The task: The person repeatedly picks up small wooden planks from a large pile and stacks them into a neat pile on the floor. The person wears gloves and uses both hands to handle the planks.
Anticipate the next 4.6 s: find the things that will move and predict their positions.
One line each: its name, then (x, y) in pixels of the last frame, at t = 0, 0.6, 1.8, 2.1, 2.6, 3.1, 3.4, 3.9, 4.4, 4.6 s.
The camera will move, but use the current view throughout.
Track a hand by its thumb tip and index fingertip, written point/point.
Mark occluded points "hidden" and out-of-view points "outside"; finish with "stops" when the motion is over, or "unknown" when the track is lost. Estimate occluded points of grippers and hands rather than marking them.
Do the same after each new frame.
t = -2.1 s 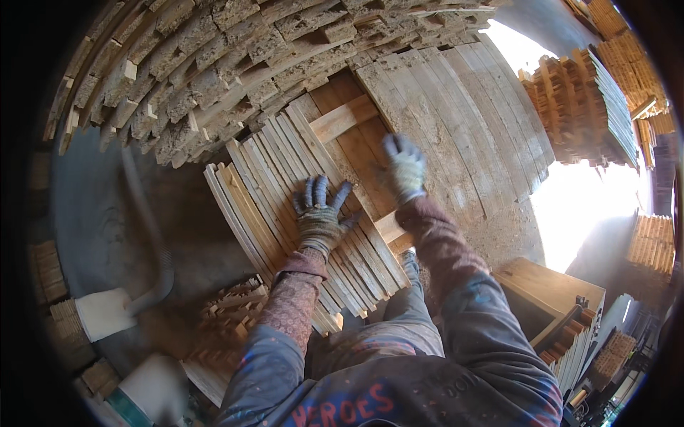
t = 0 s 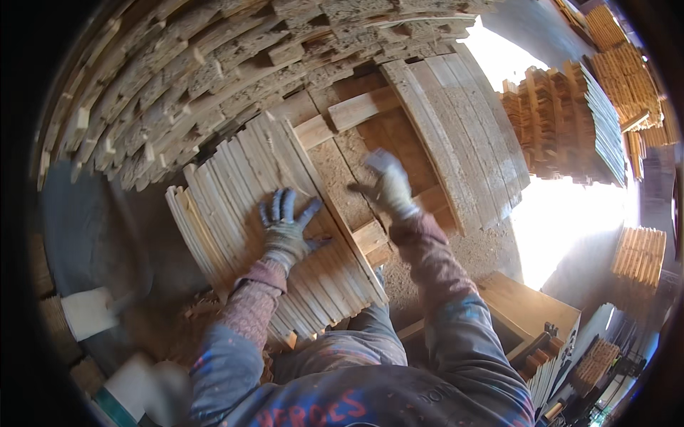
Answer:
bundle of wooden planks: (273, 230) (273, 230) (311, 212) (301, 219) (264, 265) (202, 382) (210, 393) (202, 395) stops
left hand: (330, 238)/(319, 197) (330, 242)/(318, 203) (236, 258)/(236, 255) (236, 263)/(236, 256) (209, 315)/(209, 302) (215, 425)/(215, 416) (224, 423)/(234, 419) (228, 426)/outside (229, 356)/(207, 348) (280, 318)/(253, 295)
right hand: (351, 184)/(366, 157) (462, 144)/(469, 122) (371, 176)/(371, 177) (343, 191)/(345, 193) (289, 237)/(296, 228) (166, 363)/(169, 355) (173, 380)/(170, 361) (177, 369)/(171, 345) (316, 281)/(322, 259) (376, 268)/(383, 250)

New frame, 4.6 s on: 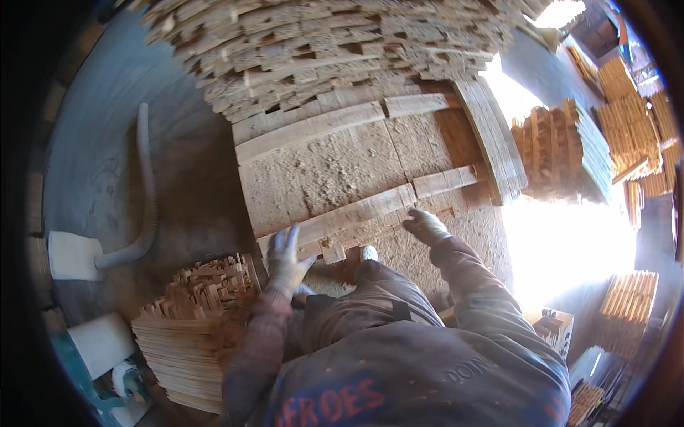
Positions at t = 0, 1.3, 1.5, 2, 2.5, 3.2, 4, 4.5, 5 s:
bundle of wooden planks: (337, 219) (320, 158) (318, 164) (305, 133) (313, 155) (407, 141) (303, 193) (304, 181) (296, 186)
small stack of wooden planks: (492, 139) (492, 139) (492, 139) (488, 131) (502, 134) (501, 134) (377, 170) (319, 171) hidden
pair of wooden planks: (446, 181) (446, 181) (446, 181) (446, 181) (446, 181) (446, 181) (446, 181) (446, 181) (459, 177)
left hand: (309, 259)/(291, 228) (313, 172)/(312, 136) (311, 177)/(308, 149) (295, 148)/(293, 116) (313, 176)/(296, 146) (403, 165)/(396, 126) (302, 201)/(309, 198) (312, 184)/(265, 182) (313, 184)/(277, 172)
right hand: (401, 224)/(406, 214) (446, 239)/(451, 234) (443, 214)/(447, 205) (481, 155)/(490, 137) (509, 140)/(517, 128) (511, 130)/(502, 130) (375, 169)/(379, 150) (326, 204)/(334, 169) (455, 181)/(443, 159)

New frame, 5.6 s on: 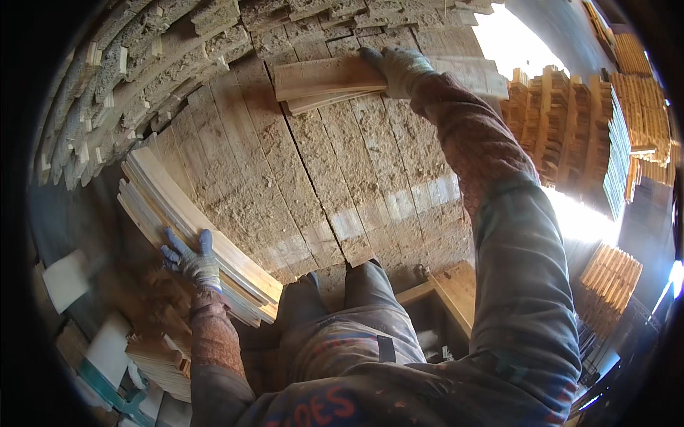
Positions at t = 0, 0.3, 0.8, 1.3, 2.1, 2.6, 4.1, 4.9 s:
bundle of wooden planks: (198, 235) (200, 239) (189, 243) (185, 236) (188, 221) (188, 221) (203, 232) (222, 226)
pair of wooden planks: (385, 77) (411, 200) (289, 239) (197, 216) hidden hidden hidden hidden
pair of wooden planks: (374, 91) (406, 209) (281, 246) (193, 223) hidden hidden hidden hidden
small stack of wooden planks: hidden hidden hidden hidden (473, 97) (479, 120) (277, 210) (261, 203)
left hand: (204, 230)/(166, 228) (208, 222)/(167, 222) (216, 222)/(173, 220) (228, 224)/(180, 217) (354, 168)/(326, 131) (350, 163)/(324, 131) (214, 261)/(187, 257) (211, 259)/(184, 258)
right hand: (382, 87)/(363, 52) (418, 201)/(408, 169) (299, 251)/(303, 173) (218, 207)/(239, 198) (493, 99)/(496, 104) (486, 123)/(475, 117) (274, 241)/(288, 179) (296, 232)/(303, 216)

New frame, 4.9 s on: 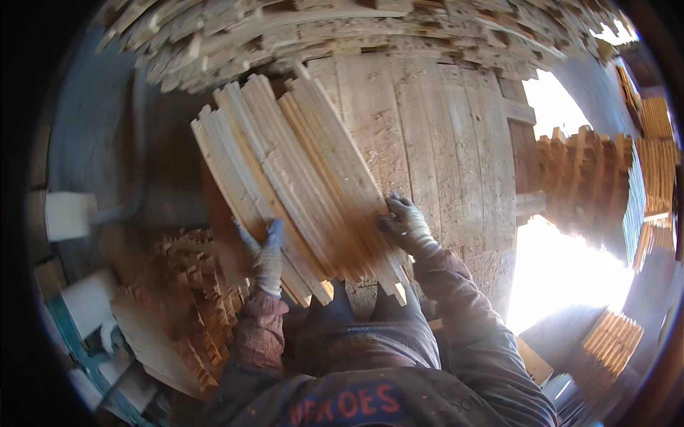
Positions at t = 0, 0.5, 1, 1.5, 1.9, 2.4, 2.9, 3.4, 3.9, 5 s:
bundle of wooden planks: (299, 192) (340, 183) (347, 181) (324, 178) (297, 185) (314, 180) (315, 179) (321, 190) (205, 259) (158, 370)
small stack of wooden planks: hidden (494, 153) (481, 161) (466, 160) (466, 184) (398, 164) hidden hidden hidden hidden
left hand: (275, 223)/(238, 218) (366, 192)/(345, 157) (367, 194)/(362, 171) (370, 198)/(364, 175) (381, 197)/(367, 173) (277, 208)/(248, 192) (245, 223)/(251, 214) (283, 225)/(274, 213) (201, 332)/(183, 310) (192, 379)/(196, 372)
right hand: (376, 215)/(384, 204) (491, 145)/(505, 146) (499, 178)/(492, 174) (483, 169)/(469, 157) (471, 201)/(474, 176) (405, 175)/(408, 173) (409, 167)/(414, 154) (396, 180)/(391, 160) (243, 277)/(240, 240) (130, 346)/(119, 330)

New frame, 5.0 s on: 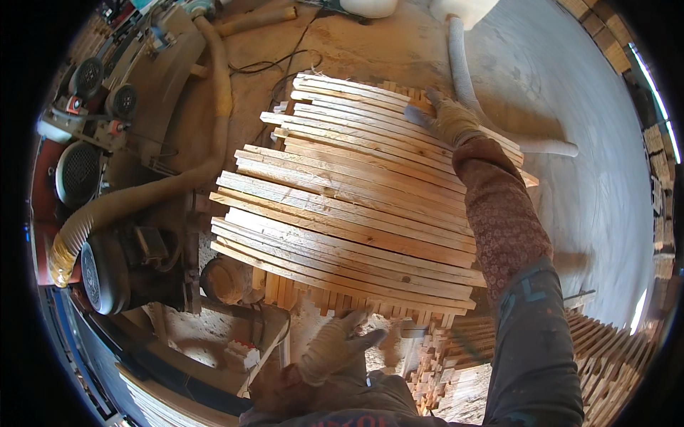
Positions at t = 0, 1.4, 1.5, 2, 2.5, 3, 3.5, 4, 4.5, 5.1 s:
bundle of wooden planks: (369, 197) (497, 335) stops
bundle of wooden planks: hidden hidden hidden (498, 346) (498, 332) (489, 355) (501, 389) outside outside outside
small stack of wooden planks: hidden hidden hidden hidden hidden hidden hidden (503, 414) (503, 414) (491, 379)
small stack of wooden planks: hidden hidden hidden hidden hidden hidden hidden (472, 402) (472, 402) (456, 425)
left hand: (373, 328)/(365, 308) (244, 183)/(248, 159) (280, 206)/(281, 178) (500, 348)/(503, 331) (504, 333)/(507, 317) (500, 354)/(500, 345) (503, 398)/(496, 387) outside outside (490, 378)/(490, 360)
right hand: (411, 111)/(432, 91) (529, 326)/(521, 325) (516, 342)/(511, 341) outside outside outside outside outside outside outside

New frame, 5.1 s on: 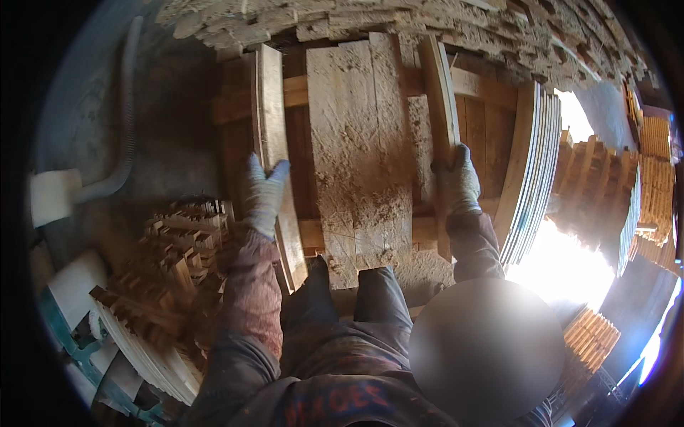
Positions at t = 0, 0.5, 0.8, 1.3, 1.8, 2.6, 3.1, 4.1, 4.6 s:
bundle of wooden planks: (529, 176) (529, 176) (529, 176) (529, 176) (529, 176) (535, 177) (550, 173) stops
small stack of wooden planks: (276, 171) (328, 166) (275, 169) (276, 168) (319, 187) (508, 159) hidden hidden hidden
small stack of wooden planks: (444, 144) (407, 156) (427, 148) (357, 157) (413, 186) hidden hidden hidden hidden
pair of wooden planks: hidden hidden hidden hidden hidden hidden (341, 233) (381, 186) (469, 153)
pair of wooden planks: (251, 101) (251, 101) (251, 101) (251, 101) (251, 101) (251, 101) (251, 101) (512, 163) hidden
left hand: (285, 160)/(267, 156) (332, 168)/(330, 160) (291, 173)/(255, 149) (290, 173)/(258, 144) (315, 195)/(288, 161) (502, 175)/(470, 142) (311, 255)/(326, 222) (356, 257)/(354, 221) (464, 188)/(456, 170)
right hand: (438, 164)/(455, 151) (401, 167)/(401, 152) (425, 182)/(461, 145) (362, 189)/(397, 154) (447, 240)/(455, 189) (545, 180)/(544, 184) (441, 139)/(436, 96) (463, 243)/(466, 217) (555, 208)/(555, 204)

